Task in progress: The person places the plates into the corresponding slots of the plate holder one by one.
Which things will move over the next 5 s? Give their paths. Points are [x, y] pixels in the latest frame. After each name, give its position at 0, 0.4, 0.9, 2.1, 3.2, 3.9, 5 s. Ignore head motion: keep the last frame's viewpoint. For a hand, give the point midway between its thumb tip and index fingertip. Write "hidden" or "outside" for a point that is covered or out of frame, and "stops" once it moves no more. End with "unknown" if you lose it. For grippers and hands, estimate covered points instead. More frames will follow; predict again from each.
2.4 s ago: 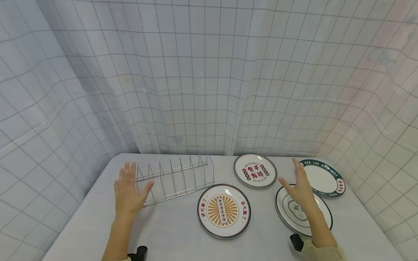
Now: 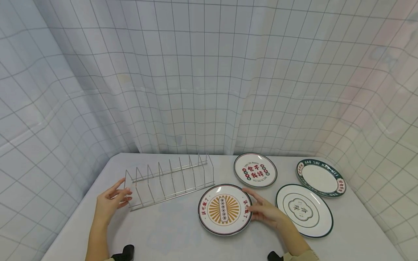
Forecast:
orange sunburst plate: [225, 210] [226, 209] [224, 195] [155, 163] [145, 172] [145, 176] [144, 177]
right hand: [238, 198] [240, 197] [240, 184] [158, 157] [132, 173] [131, 179] [252, 157]

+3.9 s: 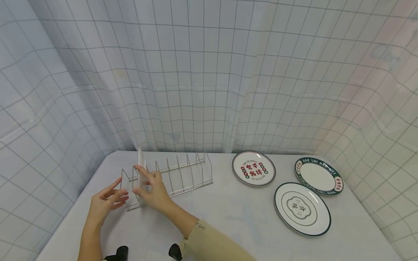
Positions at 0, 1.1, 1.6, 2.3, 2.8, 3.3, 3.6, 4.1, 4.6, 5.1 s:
white plate with green emblem: [302, 209] [302, 209] [302, 209] [302, 209] [302, 209] [301, 208] [301, 208] [301, 195] [251, 166] [197, 153]
right hand: [127, 177] [251, 155] [309, 180] [330, 203] [316, 212] [314, 214] [318, 212] [322, 199] [268, 168] [209, 149]

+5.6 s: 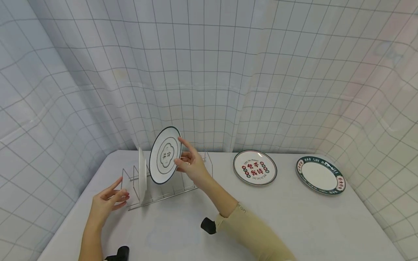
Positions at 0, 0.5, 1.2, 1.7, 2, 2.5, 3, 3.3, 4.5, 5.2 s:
white plate with green emblem: [166, 155] [154, 163] [154, 172] stops
white plate with red characters: [255, 167] [255, 167] [255, 167] [255, 167] [255, 167] [255, 167] [255, 168] [254, 168] [250, 157] [193, 149]
right hand: [170, 149] [147, 159] [143, 172] [165, 156] [211, 144] [270, 157] [270, 171] [265, 174] [261, 160] [203, 147]

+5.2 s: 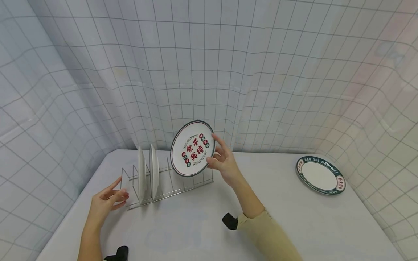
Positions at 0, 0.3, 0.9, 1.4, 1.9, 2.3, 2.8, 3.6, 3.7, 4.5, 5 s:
white plate with red characters: [193, 149] [178, 155] [168, 159] [164, 166] stops
right hand: [203, 147] [182, 151] [163, 157] [156, 167] [156, 173] [176, 164] [267, 153] [339, 187] [336, 188] [326, 190] [326, 190]

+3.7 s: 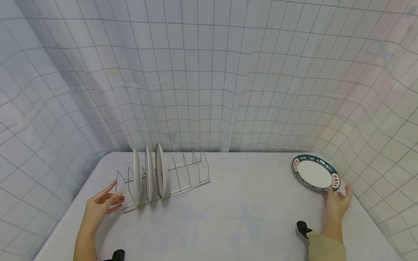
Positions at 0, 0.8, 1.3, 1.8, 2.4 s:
plate with wide green lettered rim: [316, 173] [313, 175] [315, 178] [308, 172] [266, 147]
right hand: [331, 185] [322, 188] [322, 188] [318, 179] [278, 152]

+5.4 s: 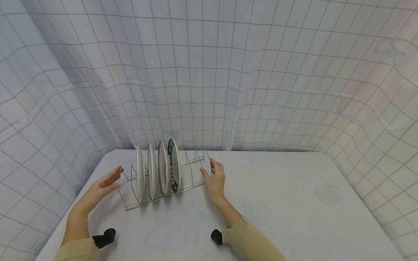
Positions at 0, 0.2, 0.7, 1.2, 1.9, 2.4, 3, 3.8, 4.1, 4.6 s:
orange sunburst plate: [140, 175] [142, 175] [154, 177] [168, 180] [167, 180] [167, 180] [168, 180] [189, 184] [200, 185] [213, 181]
white plate with green emblem: [152, 172] [154, 172] [166, 172] [179, 174] [179, 173] [179, 173] [179, 173] [195, 174] [203, 174] [214, 172]
white plate with red characters: [163, 168] [165, 168] [177, 167] [189, 168] [189, 166] [189, 166] [190, 167] [200, 165] [206, 165] [214, 163]
plate with wide green lettered rim: [174, 165] [176, 165] [187, 163] [198, 162] [198, 162] [198, 162] [198, 162] [205, 158] [208, 158] [214, 156]
wire plate rack: [167, 179] [168, 179] [178, 179] [189, 181] [189, 181] [189, 181] [189, 181] [198, 183] [204, 183] [213, 181]
left hand: [115, 174] [116, 175] [130, 181] [144, 187] [143, 179] [146, 180] [146, 181] [168, 191] [179, 194] [196, 194]
right hand: [199, 163] [199, 162] [208, 156] [216, 152] [187, 171] [160, 193] [156, 198] [185, 199] [200, 199] [219, 194]

